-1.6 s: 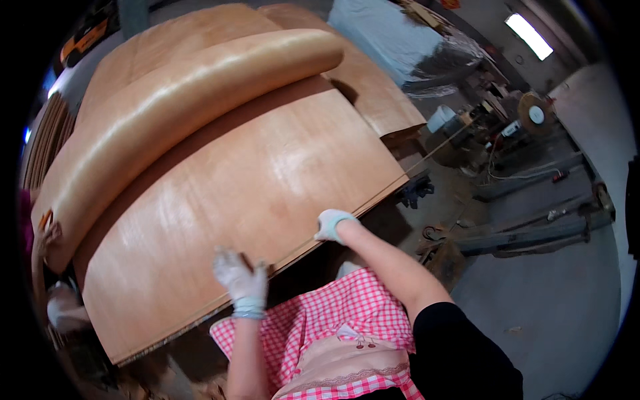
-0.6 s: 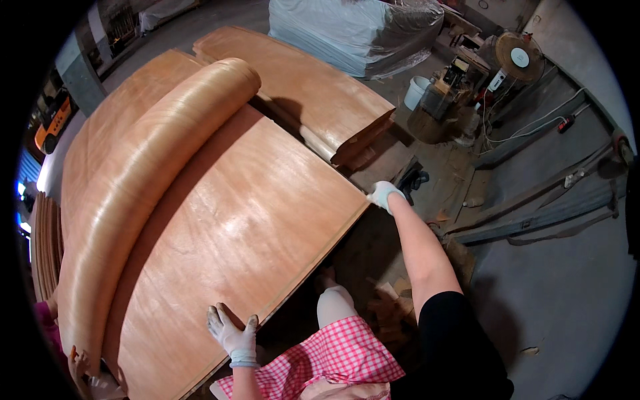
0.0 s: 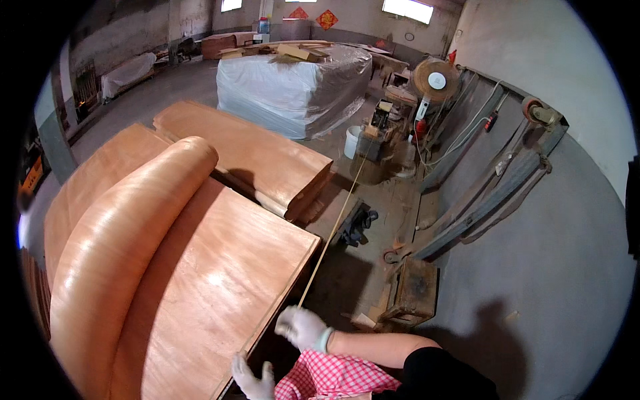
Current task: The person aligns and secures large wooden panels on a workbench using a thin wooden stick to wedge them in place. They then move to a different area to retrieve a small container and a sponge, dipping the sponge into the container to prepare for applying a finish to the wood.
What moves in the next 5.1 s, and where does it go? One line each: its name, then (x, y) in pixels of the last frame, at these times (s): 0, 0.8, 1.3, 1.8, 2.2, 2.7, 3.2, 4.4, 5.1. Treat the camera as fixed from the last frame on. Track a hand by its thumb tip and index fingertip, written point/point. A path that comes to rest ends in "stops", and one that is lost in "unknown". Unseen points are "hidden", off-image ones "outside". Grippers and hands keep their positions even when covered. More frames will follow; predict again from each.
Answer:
thin brown tape strip: (328, 242) (317, 289) (291, 326) (272, 348) (260, 354) outside outside outside (285, 295)
left hand: (263, 364)/(239, 353) outside outside outside outside/(236, 399) outside unknown
right hand: (277, 331)/(282, 326) outside outside outside outside/(239, 399) (231, 396)/(235, 394) (259, 337)/(263, 336) (261, 336)/(270, 326) (265, 328)/(268, 322)

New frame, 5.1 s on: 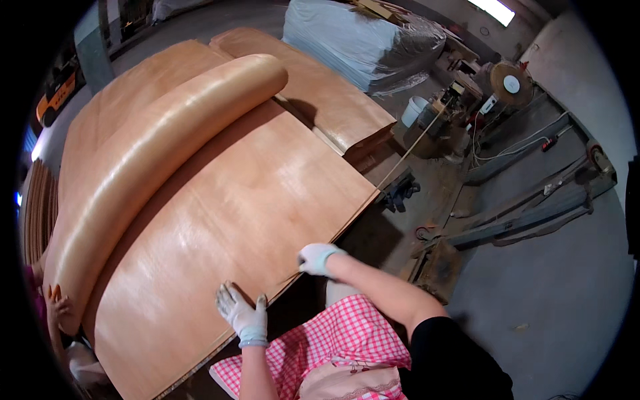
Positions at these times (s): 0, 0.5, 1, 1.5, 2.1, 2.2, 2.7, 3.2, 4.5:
thin brown tape strip: (335, 237) (340, 230) (367, 207) (335, 270) (259, 353) (256, 353) (248, 349) (224, 358) (176, 375)
left hand: (261, 299)/(225, 283) (250, 308)/(218, 290) (282, 313)/(261, 300) (261, 344)/(255, 342) (240, 360)/(241, 356) (232, 361)/(233, 357) (188, 370)/(190, 370) (166, 387)/(167, 388) (131, 399)/(132, 399)
right hand: (304, 268)/(306, 263) (370, 195)/(371, 192) (304, 270)/(304, 265) (262, 353)/(247, 334) (273, 355)/(273, 346) (276, 352)/(276, 344) (312, 326)/(312, 319) (301, 314)/(307, 307) (269, 293)/(277, 294)

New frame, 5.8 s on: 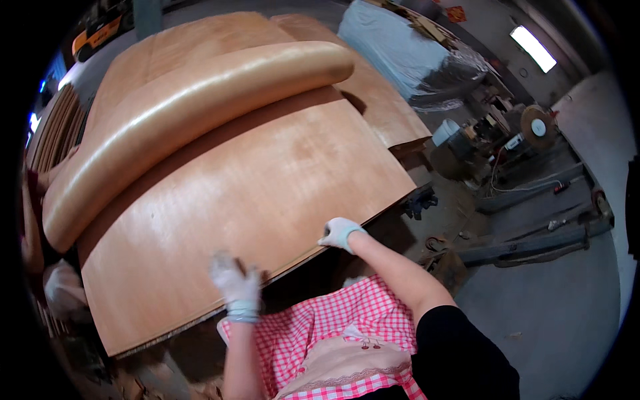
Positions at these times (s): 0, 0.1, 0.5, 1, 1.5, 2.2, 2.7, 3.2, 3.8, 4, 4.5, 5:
thin brown tape strip: (305, 256) (312, 251) (364, 222) (380, 209) (406, 228) (408, 248) (427, 215) (437, 241) hidden hidden hidden hidden
left hand: (249, 268)/(220, 251) (294, 254)/(266, 230) (289, 261)/(261, 233) (285, 264)/(260, 236) (283, 264)/(257, 237) (278, 260)/(255, 232) (286, 262)/(256, 237) (264, 228)/(245, 221) (356, 144)/(349, 132) (387, 133)/(382, 125) (411, 133)/(407, 130) (424, 134)/(418, 136)
right hand: (321, 244)/(329, 238) (318, 245)/(327, 240) (379, 217)/(378, 214) (406, 190)/(407, 188) (410, 204)/(407, 208) (408, 228)/(404, 227) (443, 197)/(441, 197) (441, 227)/(437, 226) (521, 197)/(519, 199) (503, 197)/(500, 197) (502, 170)/(499, 173) (498, 135)/(494, 137)

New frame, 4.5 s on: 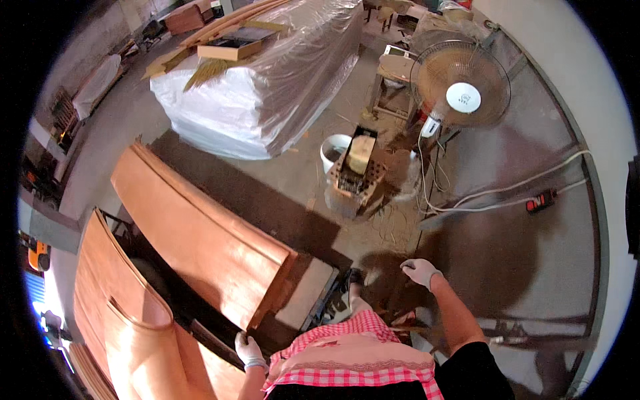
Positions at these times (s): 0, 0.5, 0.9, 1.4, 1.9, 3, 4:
round brown cardboard cover: (398, 68) (398, 68) (398, 68) (398, 68) (398, 68) (405, 67) (381, 35)
left hand: (249, 337)/(245, 331) (265, 311)/(263, 312) (232, 233)/(230, 234) (242, 139)/(242, 140) (291, 84)/(293, 85) (382, 65)/(380, 67) (353, 36)/(354, 38)
right hand: (404, 268)/(403, 267) (377, 198)/(374, 198) (340, 132)/(340, 136) (317, 106)/(317, 111) (347, 78)/(348, 82) (389, 83)/(387, 86) (393, 64)/(396, 67)

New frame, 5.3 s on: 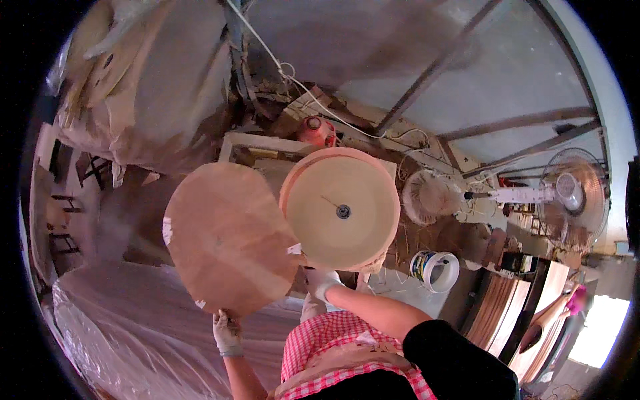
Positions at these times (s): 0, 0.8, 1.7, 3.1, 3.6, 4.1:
thin brown tape strip: hidden (402, 288) (438, 271) (504, 294) (513, 288) (508, 273)
round brown cardboard cover: (230, 238) (337, 209) (347, 210) stops
left hand: (222, 311)/(222, 309) (304, 263)/(301, 264) (388, 269)/(384, 264) (497, 296)/(494, 294) (511, 291)/(509, 292) (498, 265)/(495, 266)
right hand: (302, 279)/(306, 277) (423, 288)/(424, 288) (477, 273)/(476, 272) (513, 298)/(510, 295) (517, 292)/(514, 291) (520, 278)/(516, 276)

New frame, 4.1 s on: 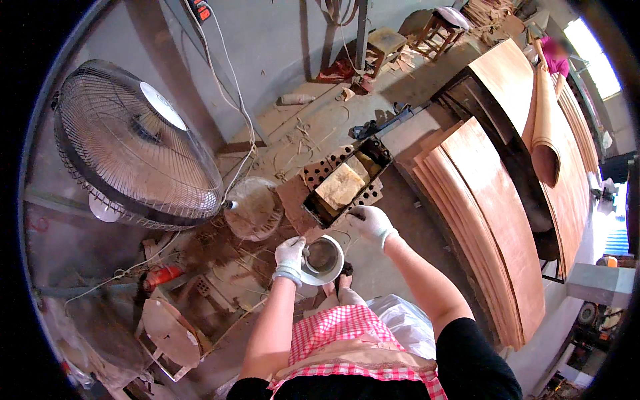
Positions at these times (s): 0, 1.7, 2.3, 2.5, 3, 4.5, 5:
thin brown tape strip: (328, 228) (329, 213) (361, 192) (363, 190) (348, 186) (347, 188) (354, 180)
yellowish sponge block: (340, 186) (340, 186) (339, 185) (343, 182) (324, 150) (276, 201) (305, 191)
left hand: (303, 237)/(305, 239) (305, 220)/(301, 209) (328, 190)/(324, 202) (332, 193)/(318, 198) (303, 169)/(292, 165) (254, 229)/(262, 217) (280, 219)/(286, 208)
right hand: (348, 219)/(350, 215) (352, 203)/(358, 202) (394, 165)/(398, 163) (392, 166)/(393, 165) (384, 151)/(388, 153) (392, 145)/(392, 144) (395, 140)/(394, 139)

